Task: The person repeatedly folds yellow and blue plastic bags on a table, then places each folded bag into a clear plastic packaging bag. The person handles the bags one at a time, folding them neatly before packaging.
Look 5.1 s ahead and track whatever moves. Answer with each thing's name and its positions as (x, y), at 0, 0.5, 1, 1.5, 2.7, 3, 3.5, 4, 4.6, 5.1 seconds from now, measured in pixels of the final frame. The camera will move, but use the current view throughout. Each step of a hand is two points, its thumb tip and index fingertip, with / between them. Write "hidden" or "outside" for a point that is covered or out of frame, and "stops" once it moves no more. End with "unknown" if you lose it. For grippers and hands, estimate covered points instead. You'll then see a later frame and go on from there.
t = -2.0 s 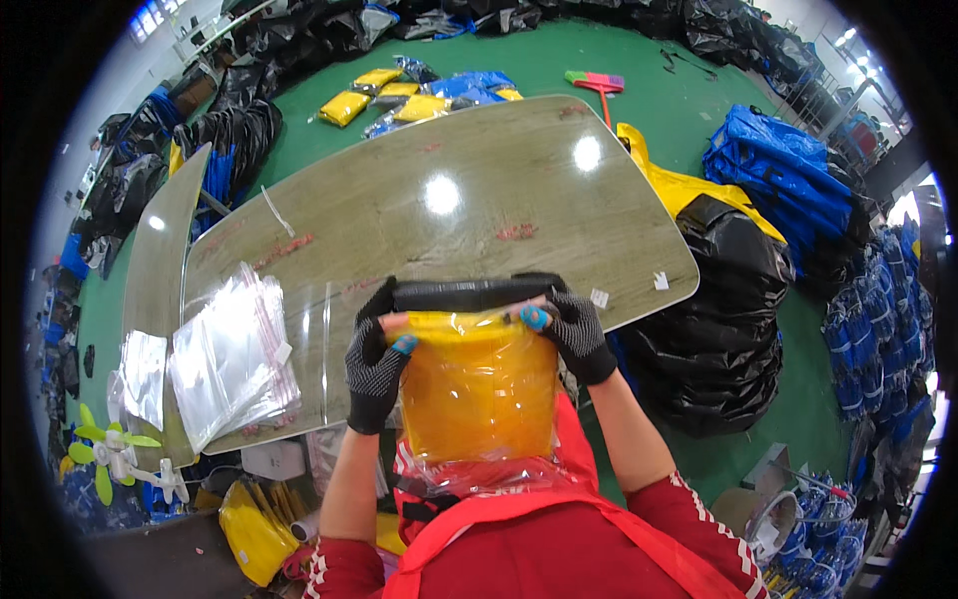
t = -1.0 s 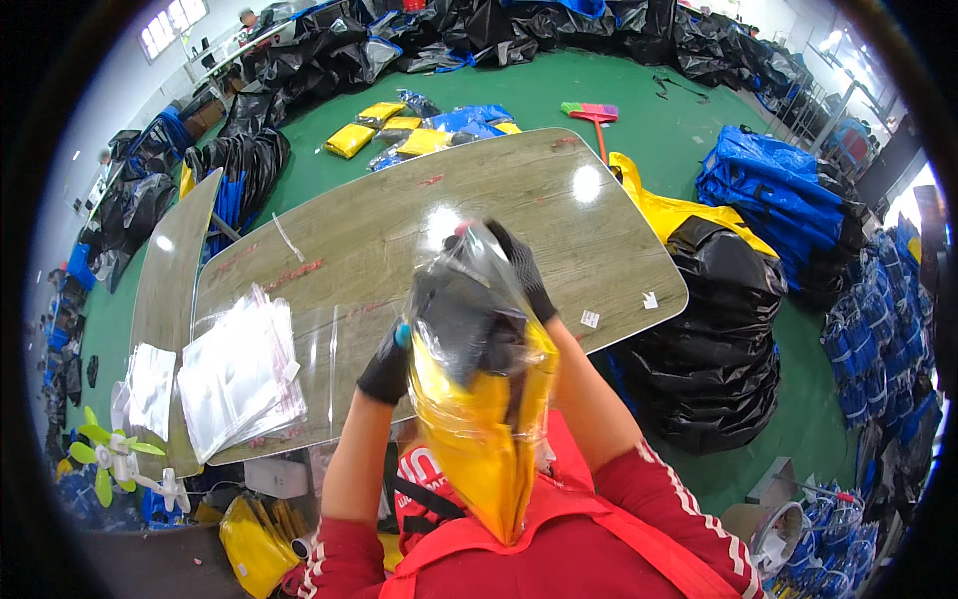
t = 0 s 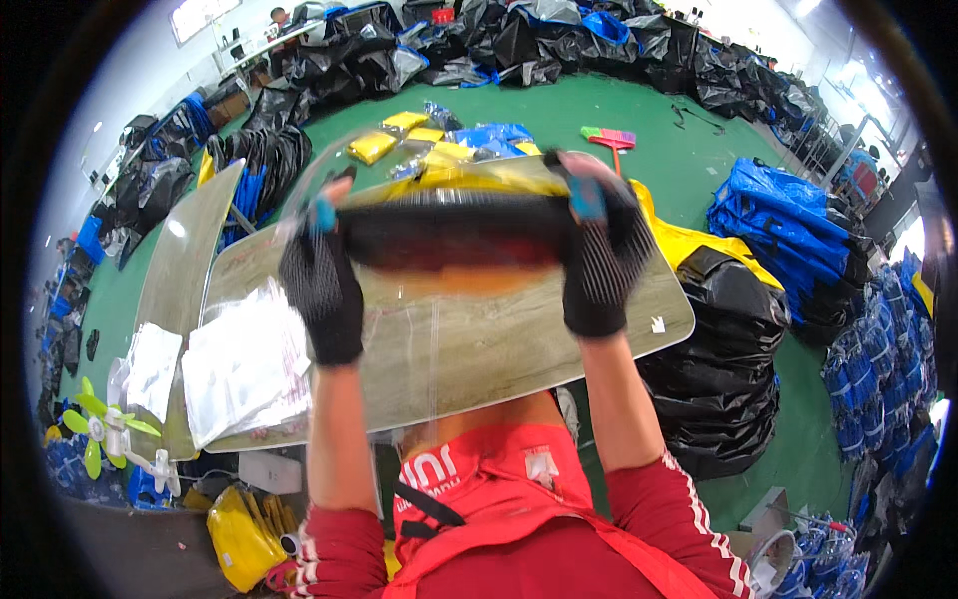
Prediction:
yellow and black tarp bag: (457, 232) (482, 378) (496, 429) (486, 435) (420, 286) (477, 131) stops
clear plastic packaging bag: (454, 217) (476, 344) (487, 404) (478, 402) (419, 273) (478, 131) stops
yellow and black tarp bag: (713, 270) (713, 270) (713, 270) (713, 270) (724, 259) (746, 206) (562, 270) (407, 288) (447, 319) (466, 308)
left hand: (325, 221)/(343, 203) (347, 260)/(368, 268) (392, 306)/(404, 305) (357, 316)/(376, 314) (394, 280)/(401, 258) (371, 241)/(417, 221) (510, 304)/(591, 264) (455, 342)/(448, 320) (468, 355)/(474, 318) (453, 326)/(450, 298)
right hand: (580, 177)/(566, 159) (554, 241)/(544, 238) (411, 306)/(409, 297) (515, 266)/(512, 265) (698, 271)/(704, 268) (756, 230)/(750, 229) (578, 370)/(574, 331) (542, 328)/(536, 341) (657, 283)/(651, 301) (655, 283)/(667, 273)

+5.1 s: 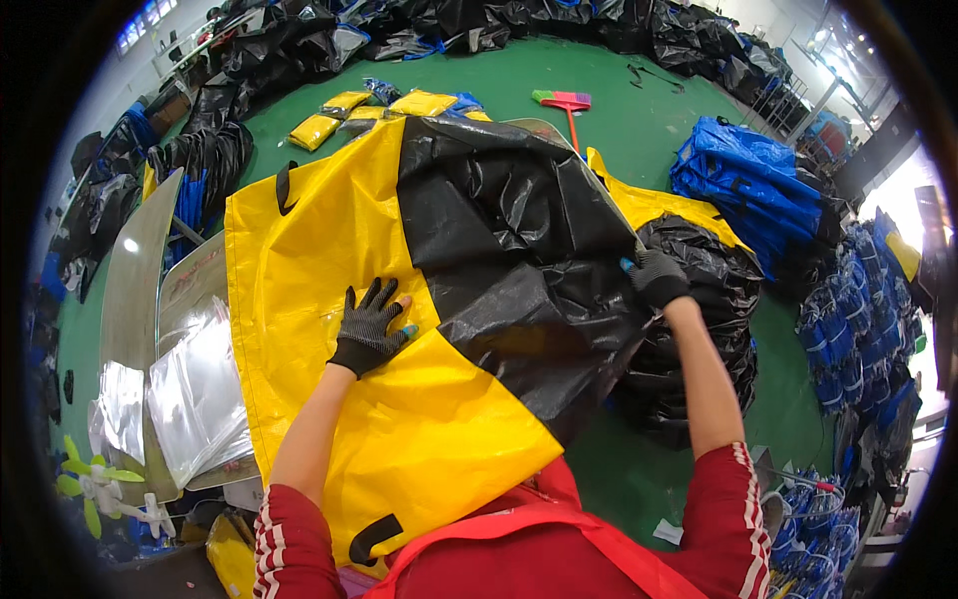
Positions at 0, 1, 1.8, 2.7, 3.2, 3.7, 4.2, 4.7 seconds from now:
yellow and black tarp bag: (419, 314) (439, 303) (447, 290) (449, 331) (467, 332) (486, 331) (460, 304) (429, 299)
left hand: (410, 326)/(403, 294) (258, 314)/(239, 327) (458, 280)/(462, 246) (340, 280)/(320, 251) (492, 286)/(503, 255) (536, 311)/(540, 257) (509, 319)/(534, 298) (273, 408)/(264, 375)
right hand: (626, 260)/(637, 247) (609, 147)/(615, 121) (491, 161)/(500, 122) (532, 273)/(517, 234) (575, 275)/(572, 241) (626, 403)/(618, 421) (549, 297)/(560, 288) (556, 275)/(560, 272)

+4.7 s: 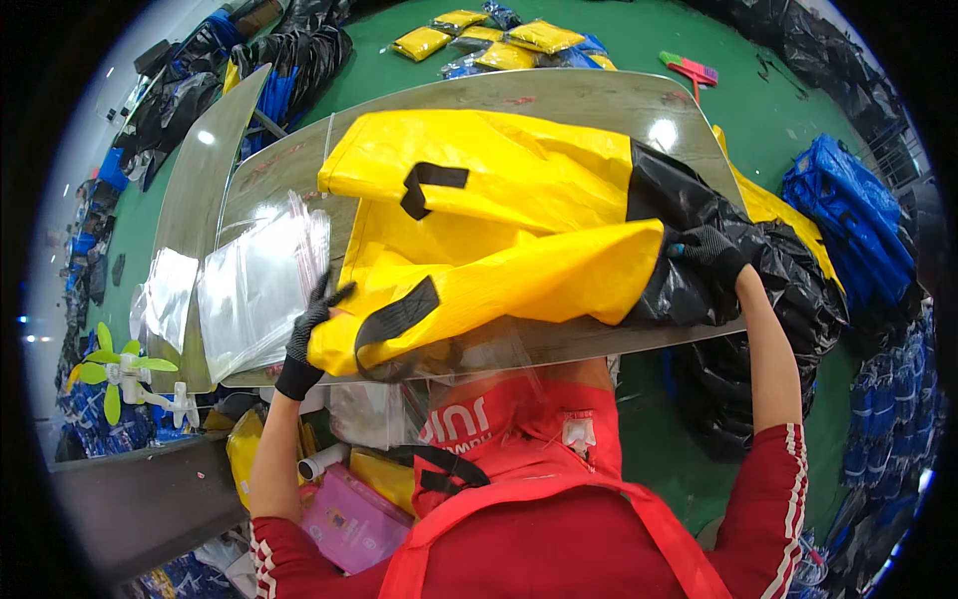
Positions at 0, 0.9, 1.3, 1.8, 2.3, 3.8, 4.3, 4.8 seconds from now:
yellow and black tarp bag: (539, 240) (558, 256) (578, 255) (557, 238) (546, 248) (601, 257) (587, 261) (541, 258)
left hand: (333, 319)/(331, 282) (418, 263)/(405, 220) (613, 277)/(628, 239) (602, 275)/(629, 257) (378, 289)/(391, 259) (665, 293)/(671, 240) (665, 314)/(677, 283) (577, 268)/(596, 240)
right hand: (668, 249)/(671, 247) (672, 268)/(691, 246) (673, 287)/(700, 224) (659, 196)/(665, 193) (627, 187)/(646, 193) (754, 301)/(765, 297) (674, 281)/(709, 233) (610, 260)/(644, 218)

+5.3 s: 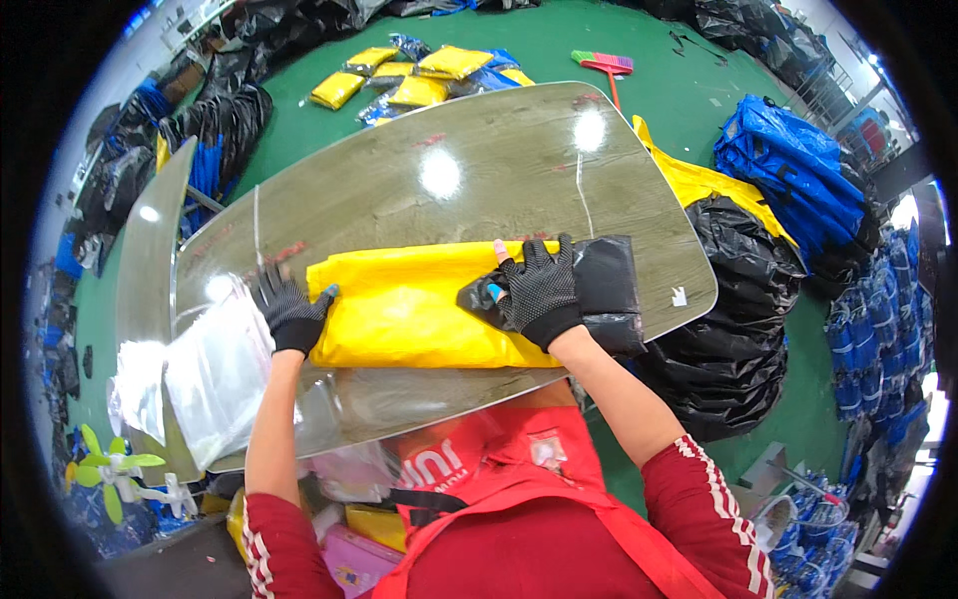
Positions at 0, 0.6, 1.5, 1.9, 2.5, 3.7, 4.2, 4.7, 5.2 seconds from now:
yellow and black tarp bag: (464, 304) (457, 293) (563, 301) (626, 314) (577, 383) (525, 386) (471, 440) (474, 435) (482, 429)
clear plastic packaging bag: hidden hidden hidden hidden (383, 329) (399, 310) (388, 319) (414, 305) (403, 301)
left hand: (348, 291)/(320, 277) (329, 267)/(341, 246) (607, 252)/(614, 230) (540, 316)/(549, 297) (498, 318)/(497, 288) (439, 347)/(434, 347) (429, 394)/(422, 386) (428, 400)/(419, 375) (427, 398)/(420, 371)
right hand: (485, 291)/(492, 247) (466, 320)/(469, 289) (579, 347)/(608, 295) (654, 353)/(652, 330) (627, 371)/(612, 359) (577, 370)/(568, 349) (490, 328)/(486, 340) (517, 341)/(515, 345) (513, 314)/(519, 333)

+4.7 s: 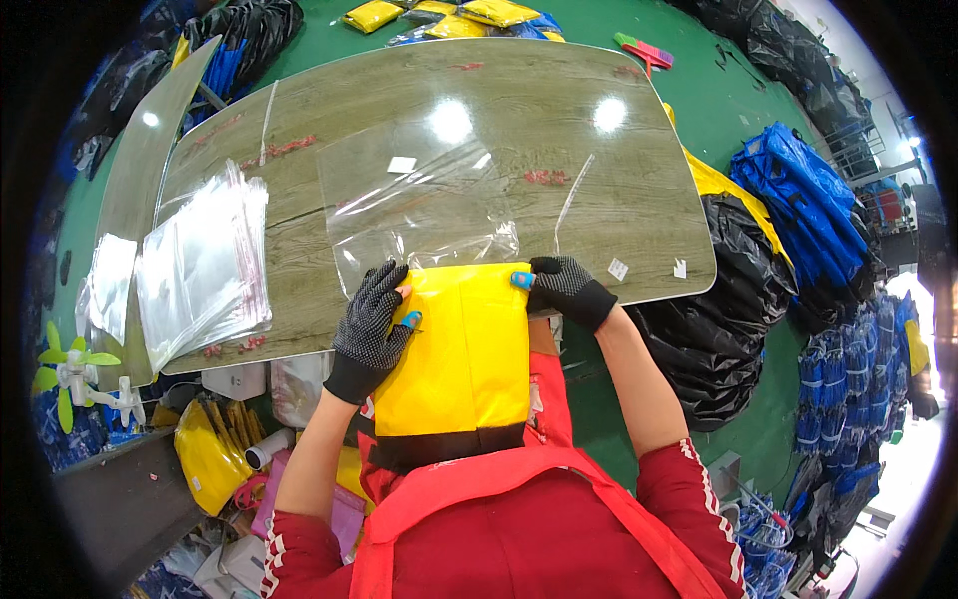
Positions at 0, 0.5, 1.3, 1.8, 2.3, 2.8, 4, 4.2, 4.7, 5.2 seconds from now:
yellow and black tarp bag: (454, 359) (464, 355) (458, 358) (468, 364) (494, 362) (470, 363) (480, 368) (476, 379) (455, 350) (464, 332)
clear plastic packaging bag: (419, 210) (408, 204) (441, 197) (456, 264) (488, 301) (469, 300) (472, 332) (476, 361) (456, 346) (461, 361)
left hand: (412, 313)/(409, 284) (411, 312)/(411, 279) (396, 291)/(366, 271) (426, 373)/(414, 345) (439, 374)/(429, 347) (431, 391)/(426, 355) (430, 387)/(432, 359) (408, 374)/(411, 350) (427, 426)/(425, 381) (391, 281)/(378, 221)
right hand: (518, 269)/(512, 275) (518, 242)/(519, 264) (529, 289)/(529, 286) (522, 352)/(520, 328) (539, 412)/(538, 368) (519, 425)/(519, 393) (541, 355)/(540, 329) (518, 364)/(511, 341) (548, 369)/(520, 339) (545, 258)/(546, 238)

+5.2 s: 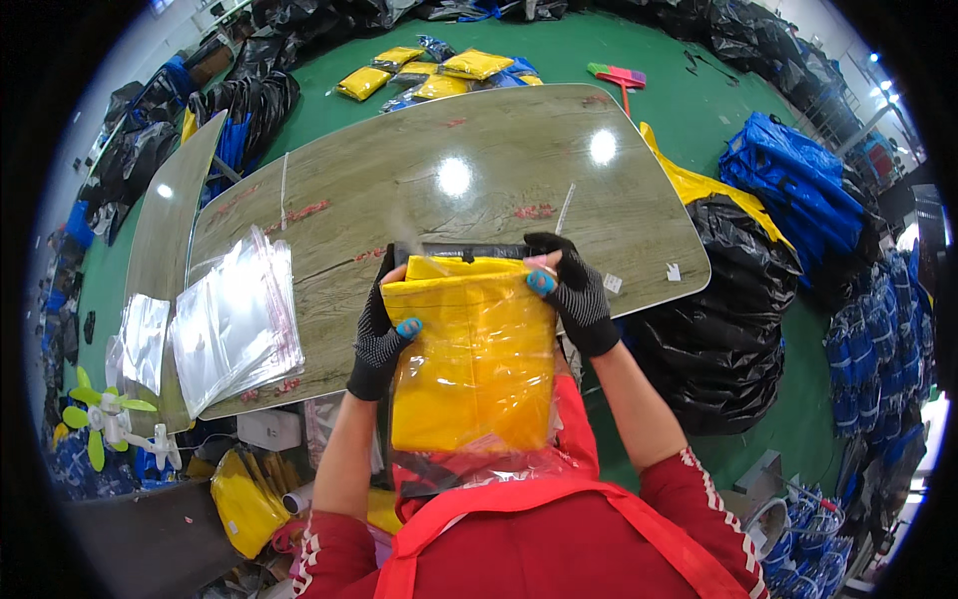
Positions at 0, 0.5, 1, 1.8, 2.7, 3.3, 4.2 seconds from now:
yellow and black tarp bag: (473, 352) (479, 384) (488, 396) (484, 387) (505, 318) (412, 236) (465, 360)
clear plastic packaging bag: (473, 377) (481, 401) (489, 415) (484, 401) (505, 292) (403, 203) (458, 326)
left hand: (406, 313)/(391, 266) (447, 338)/(403, 291) (474, 377)/(453, 335) (427, 341)/(422, 326) (412, 179)/(393, 144) (252, 201)/(273, 194) (363, 251)/(383, 250)
right hand: (534, 278)/(534, 261) (523, 366)/(516, 284) (497, 355)/(499, 311) (555, 311)/(548, 303) (468, 121)/(446, 127) (562, 149)/(559, 106) (448, 225)/(432, 204)

